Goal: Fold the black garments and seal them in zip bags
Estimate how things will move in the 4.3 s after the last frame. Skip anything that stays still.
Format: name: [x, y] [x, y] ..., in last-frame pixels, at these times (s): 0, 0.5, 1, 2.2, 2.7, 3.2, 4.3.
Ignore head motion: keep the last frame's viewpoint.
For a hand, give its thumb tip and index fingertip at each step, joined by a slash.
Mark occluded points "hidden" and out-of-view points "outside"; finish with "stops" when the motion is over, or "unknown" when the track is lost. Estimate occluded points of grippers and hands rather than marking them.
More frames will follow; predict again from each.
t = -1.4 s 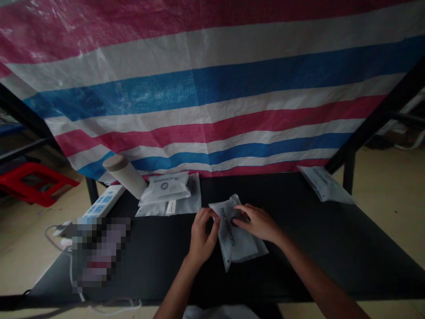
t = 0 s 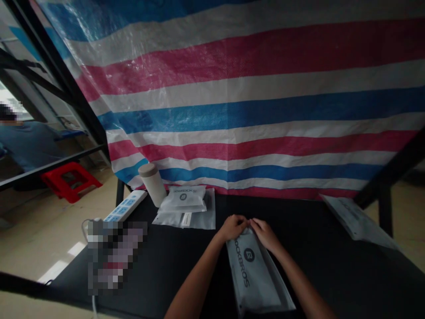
frosted zip bag with logo: [256, 273] [244, 259] [241, 238] [243, 227] [244, 226] [242, 222] [243, 209]
left hand: [249, 222]/[249, 229] [243, 215]/[239, 223] [244, 213]/[237, 222] [242, 211]/[242, 221] [242, 212]/[243, 221] [241, 211]/[242, 219] [234, 207]/[233, 215]
right hand: [250, 219]/[248, 228] [270, 279]/[266, 281] unknown

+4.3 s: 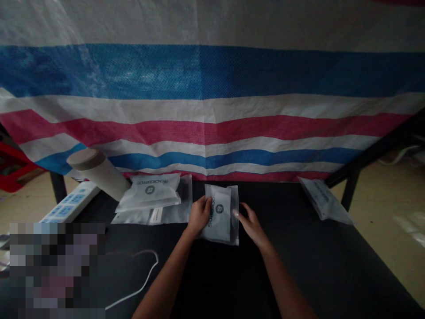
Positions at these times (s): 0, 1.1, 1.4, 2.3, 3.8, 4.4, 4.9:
frosted zip bag with logo: [221, 214] [225, 220] [233, 243] stops
black garment: hidden hidden [231, 216] [229, 215] [233, 215] [232, 213] [236, 230]
left hand: [212, 198]/[211, 207] [218, 202]/[222, 198] [225, 211]/[219, 193] [204, 204]/[194, 190] [213, 223]/[214, 211] [208, 219]/[209, 213] [217, 213]/[214, 218]
right hand: [234, 210]/[234, 204] [251, 202]/[244, 200] [247, 211]/[248, 195] [263, 199]/[258, 198] [263, 207]/[264, 207] [261, 210]/[262, 209] [270, 202]/[260, 208]

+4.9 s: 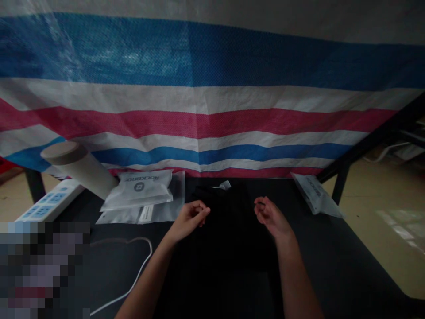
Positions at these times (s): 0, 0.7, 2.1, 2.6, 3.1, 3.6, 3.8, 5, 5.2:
black garment: [229, 226] [209, 216] [214, 218] [215, 219] [214, 217] [215, 218] [214, 221] [205, 234] [205, 231]
left hand: [209, 209]/[207, 215] [168, 198]/[165, 203] [219, 227]/[214, 202] [219, 226]/[214, 202] [218, 226]/[214, 202] [217, 220]/[212, 202] [207, 208]/[206, 201] [172, 224]/[166, 215] [179, 224]/[169, 210]
right hand: [264, 197]/[254, 204] [232, 213]/[232, 201] [234, 211]/[232, 203] [234, 212]/[232, 203] [233, 212]/[232, 203] [233, 212]/[232, 203] [233, 213]/[232, 204] [234, 216]/[233, 206] [234, 216]/[234, 205]

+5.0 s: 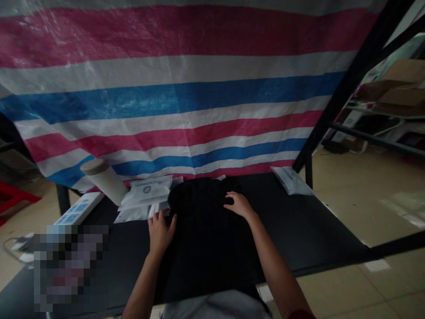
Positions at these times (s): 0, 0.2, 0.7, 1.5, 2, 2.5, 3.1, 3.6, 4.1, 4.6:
black garment: [203, 222] [202, 220] [204, 222] [216, 216] [217, 218] [218, 219] [217, 201] [216, 201] [218, 208] [218, 208]
left hand: [175, 215]/[169, 210] [181, 215]/[172, 205] [183, 217]/[181, 209] [219, 216]/[223, 205] [208, 248]/[207, 219] [194, 235]/[202, 226] [196, 204]/[196, 190] [195, 206]/[194, 193] [195, 209]/[200, 202] [197, 207]/[203, 205]
right hand: [225, 206]/[224, 198] [225, 206]/[225, 197] [225, 207]/[224, 199] [226, 209]/[223, 200] [234, 206]/[233, 202] [244, 234]/[238, 228] [235, 200]/[237, 192] [236, 198]/[235, 191] [245, 203]/[239, 203] [238, 216]/[237, 220]

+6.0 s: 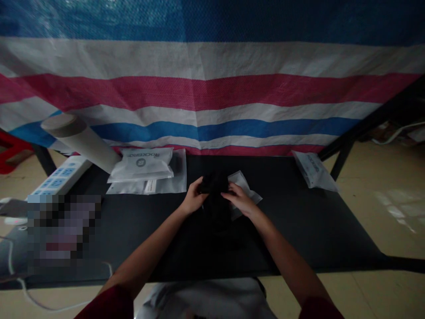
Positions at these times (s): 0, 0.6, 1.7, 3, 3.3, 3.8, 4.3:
frosted zip bag with logo: [242, 189] [242, 189] [242, 189] [242, 189] [242, 189] [223, 185] [213, 174]
black garment: [216, 198] [221, 199] [227, 187] [215, 185] [221, 188] [258, 184] [223, 197]
left hand: [213, 191]/[212, 185] [213, 190]/[213, 181] [223, 208]/[221, 195] [210, 182]/[209, 181] [222, 194]/[215, 187] [222, 203]/[224, 204] [210, 188]/[212, 189]
right hand: [220, 194]/[220, 186] [223, 190]/[223, 184] [239, 178]/[239, 172] [232, 188]/[229, 173] [224, 189]/[221, 182] [265, 177]/[249, 172] [222, 209]/[220, 199]

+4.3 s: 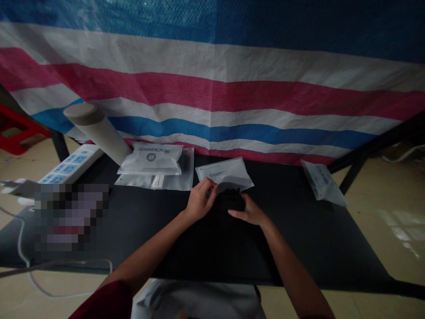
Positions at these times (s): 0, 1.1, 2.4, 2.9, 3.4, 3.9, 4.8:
frosted zip bag with logo: [224, 175] [227, 186] [221, 181] [218, 178] [219, 191] [236, 210] [246, 204]
left hand: [218, 189]/[219, 190] [235, 214]/[241, 213] [230, 210]/[232, 208] [226, 205]/[228, 205] [235, 220]/[239, 220] [244, 247]/[251, 249] [235, 215]/[236, 193]
right hand: [228, 212]/[226, 201] [238, 186]/[233, 183] [230, 209]/[232, 217] [229, 201]/[230, 209] [234, 193]/[234, 198] [247, 185]/[246, 189] [249, 182]/[245, 184]

